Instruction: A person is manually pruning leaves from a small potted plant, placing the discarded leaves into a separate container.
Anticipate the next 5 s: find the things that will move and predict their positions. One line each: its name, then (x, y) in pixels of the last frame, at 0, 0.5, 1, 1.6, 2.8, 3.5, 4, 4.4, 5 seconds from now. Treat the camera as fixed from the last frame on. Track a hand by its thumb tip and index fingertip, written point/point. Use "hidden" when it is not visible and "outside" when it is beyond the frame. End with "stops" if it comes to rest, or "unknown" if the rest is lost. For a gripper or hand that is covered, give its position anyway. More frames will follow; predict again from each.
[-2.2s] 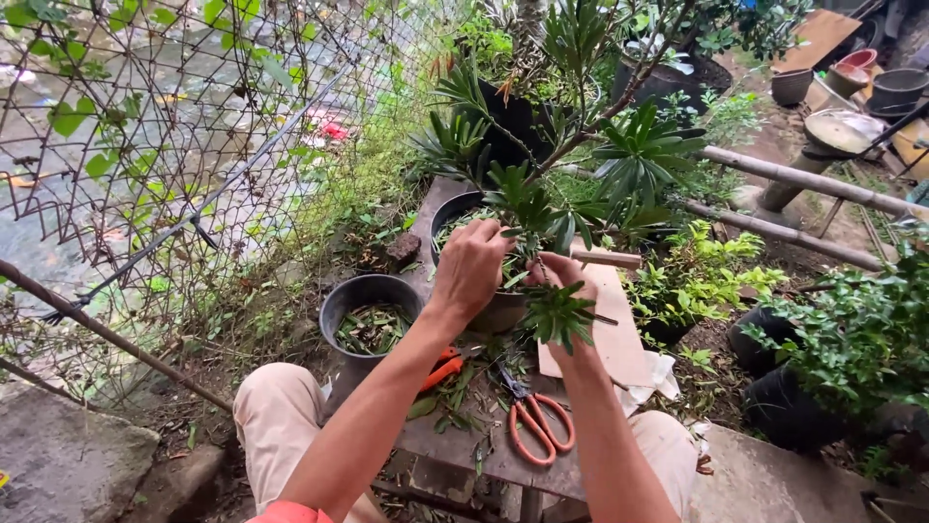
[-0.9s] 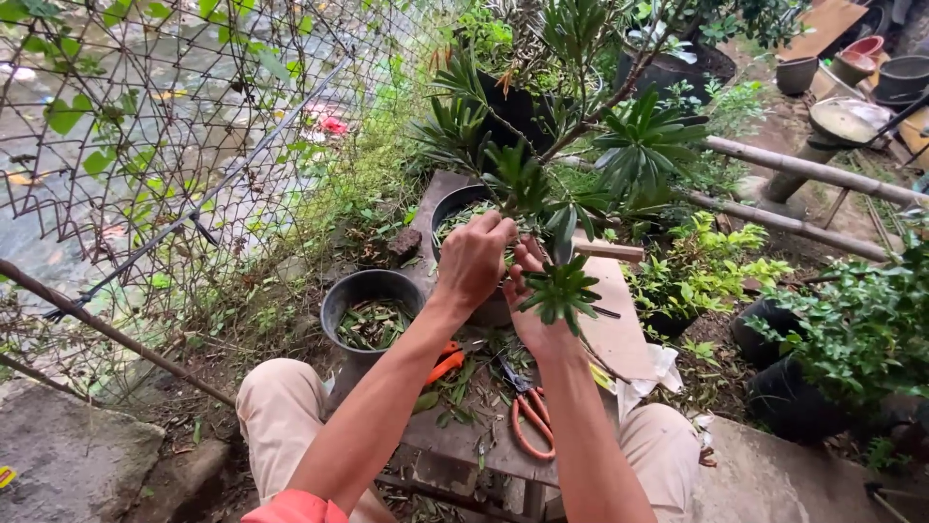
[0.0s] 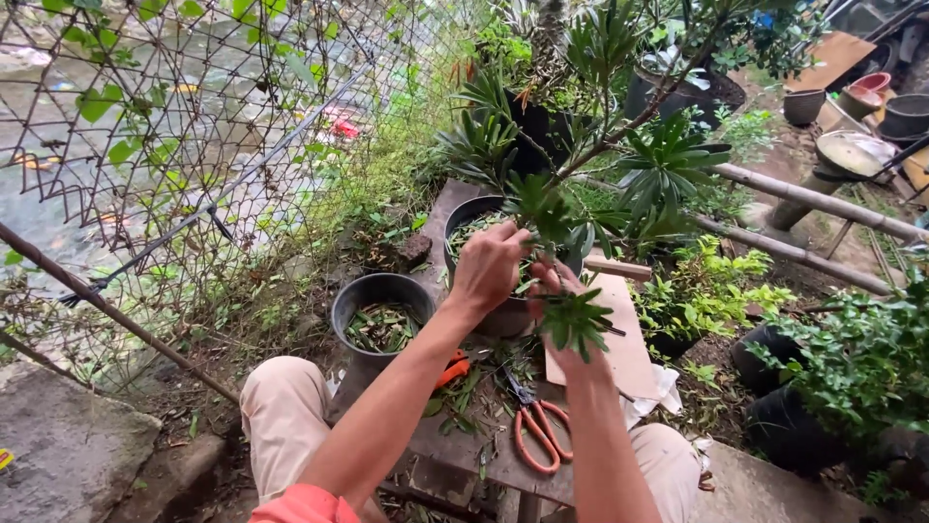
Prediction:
small potted plant with long narrow leaves: (546, 192) (548, 190) (556, 190) (557, 189) (564, 187) (572, 183) (575, 181) (572, 179) (564, 182)
left hand: (521, 242)/(522, 250) (540, 245)/(546, 239) (545, 250)/(544, 235) (545, 249)/(538, 248) (532, 248)/(533, 253) (551, 251)/(538, 256) (539, 250)/(530, 253) (545, 248)/(534, 253) (532, 254)/(527, 263)
right hand: (558, 281)/(548, 256) (573, 245)/(585, 264) (582, 248)/(589, 256) (587, 248)/(593, 251) (586, 252)/(587, 263) (591, 255)/(581, 246) (595, 253)/(586, 246) (580, 260)/(576, 255) (552, 252)/(546, 252)

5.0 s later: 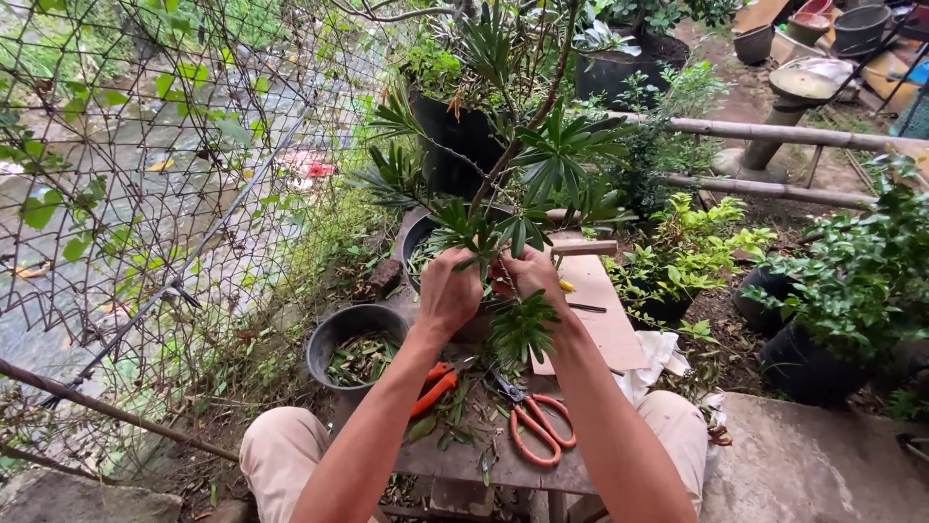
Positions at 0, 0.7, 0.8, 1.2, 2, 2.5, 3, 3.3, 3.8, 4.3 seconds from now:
small potted plant with long narrow leaves: (493, 183) (490, 182) (491, 180) (493, 180) (479, 200) (479, 198) (478, 198) (478, 200) (474, 197) (484, 194)
left hand: (478, 259)/(477, 268) (476, 256)/(478, 265) (480, 247)/(487, 254) (475, 252)/(479, 256) (480, 254)/(482, 263) (474, 255)/(479, 245) (458, 270)/(453, 275) (451, 253)/(445, 256) (462, 266)/(452, 269) (495, 271)/(494, 269)
right hand: (499, 252)/(495, 253) (498, 260)/(496, 247) (499, 258)/(497, 243) (500, 255)/(500, 250) (504, 297)/(504, 285) (505, 292)/(503, 283) (504, 294)/(502, 286) (501, 296)/(501, 287) (495, 299)/(494, 290) (493, 300)/(495, 290)

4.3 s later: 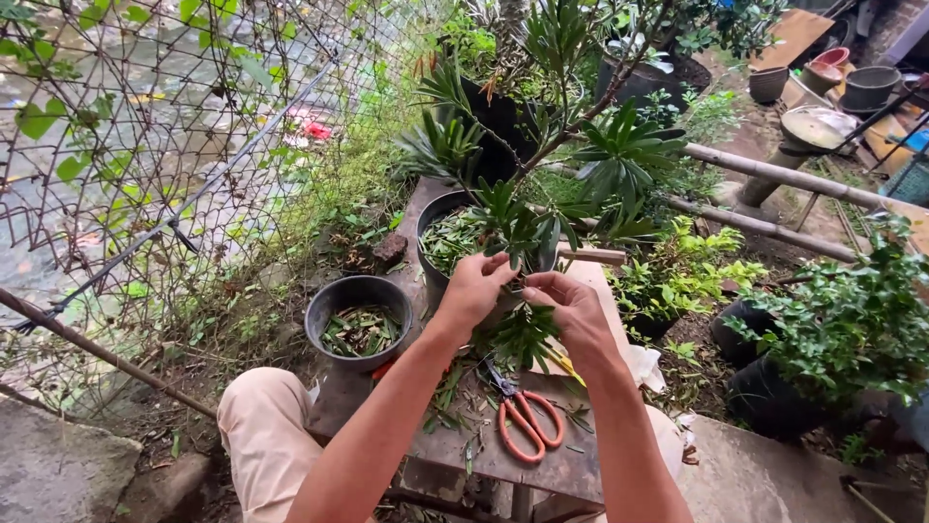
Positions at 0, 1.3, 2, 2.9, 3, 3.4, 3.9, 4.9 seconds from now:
left hand: (517, 263)/(513, 260) (532, 267)/(521, 245) (533, 268)/(525, 245) (535, 266)/(524, 248) (537, 263)/(523, 249) (527, 261)/(529, 268) (503, 296)/(482, 288) (545, 260)/(558, 248)
right hand: (520, 291)/(520, 281) (535, 290)/(526, 278) (535, 243)/(548, 251) (526, 341)/(551, 282) (546, 306)/(559, 286) (589, 273)/(586, 266) (521, 305)/(524, 288) (544, 298)/(584, 251)

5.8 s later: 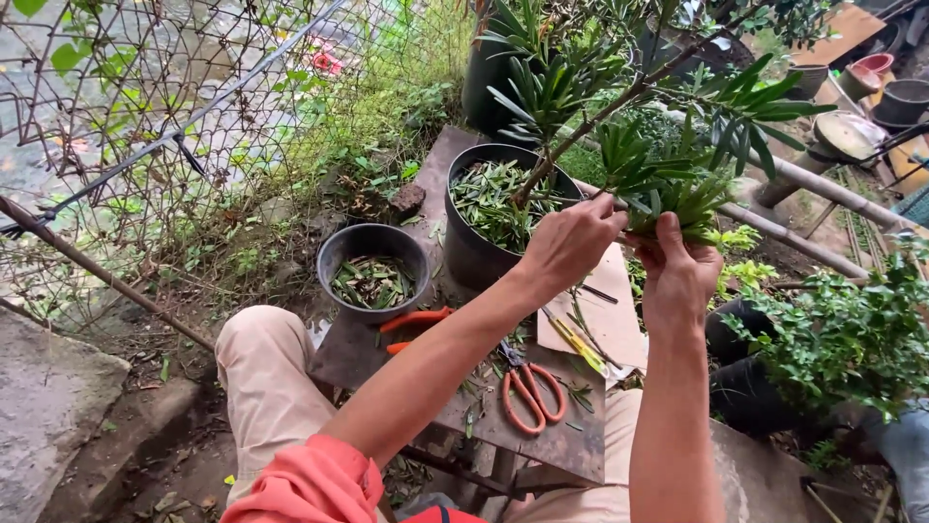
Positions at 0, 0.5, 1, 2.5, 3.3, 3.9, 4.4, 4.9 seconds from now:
right hand: (667, 217)/(659, 225) (636, 256)/(647, 239) (607, 244)/(618, 234) (644, 255)/(628, 230) (639, 249)/(623, 229) (616, 250)/(620, 238) (647, 223)/(636, 212) (655, 207)/(626, 232)

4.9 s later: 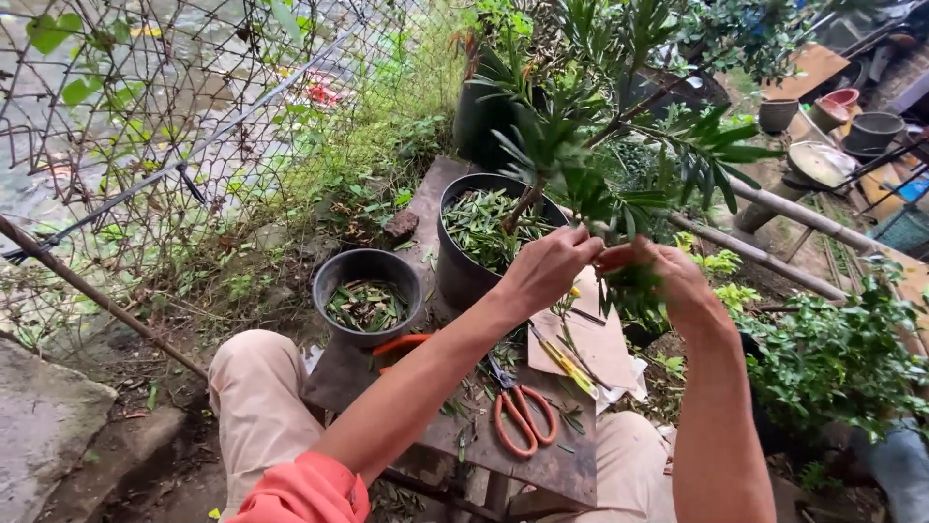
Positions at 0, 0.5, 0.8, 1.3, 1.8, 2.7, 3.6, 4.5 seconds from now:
small potted plant with long narrow leaves: (555, 174) (554, 179) (553, 176) (555, 177) (559, 177) (557, 173) (559, 174) (586, 172)
left hand: (585, 254)/(590, 256) (585, 241)/(588, 246) (590, 239)/(590, 242) (584, 247)/(586, 254) (583, 248)/(582, 258) (579, 243)/(582, 253) (576, 248)/(578, 247) (578, 241)/(573, 246)
right hand: (633, 234)/(608, 257) (608, 256)/(606, 249) (596, 270)/(594, 259) (680, 262)/(678, 248) (600, 282)/(579, 280) (583, 261)/(577, 266) (602, 261)/(612, 256) (607, 250)/(602, 250)

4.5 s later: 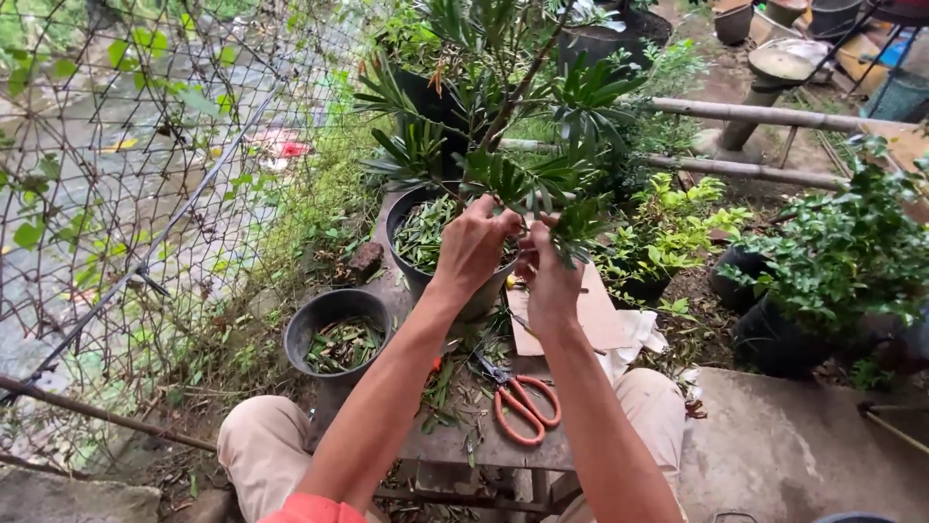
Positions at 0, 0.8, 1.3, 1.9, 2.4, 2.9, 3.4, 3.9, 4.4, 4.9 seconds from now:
small potted plant with long narrow leaves: (493, 157) (493, 157) (490, 158) (478, 158) stops
left hand: (513, 223)/(511, 229) (509, 221)/(506, 228) (503, 230)/(508, 227) (495, 231)/(500, 226) (501, 219)/(508, 208) (496, 223)/(492, 219) (504, 214)/(503, 216) (504, 215)/(501, 216) (501, 216)/(496, 222) (507, 211)/(502, 219)
right hand: (532, 226)/(533, 226) (525, 241)/(526, 243) (508, 235)/(514, 227) (547, 221)/(541, 225) (530, 226)/(529, 224) (532, 225)/(524, 220) (511, 255)/(512, 253) (537, 272)/(525, 263) (485, 256)/(480, 258) (531, 209)/(532, 212)

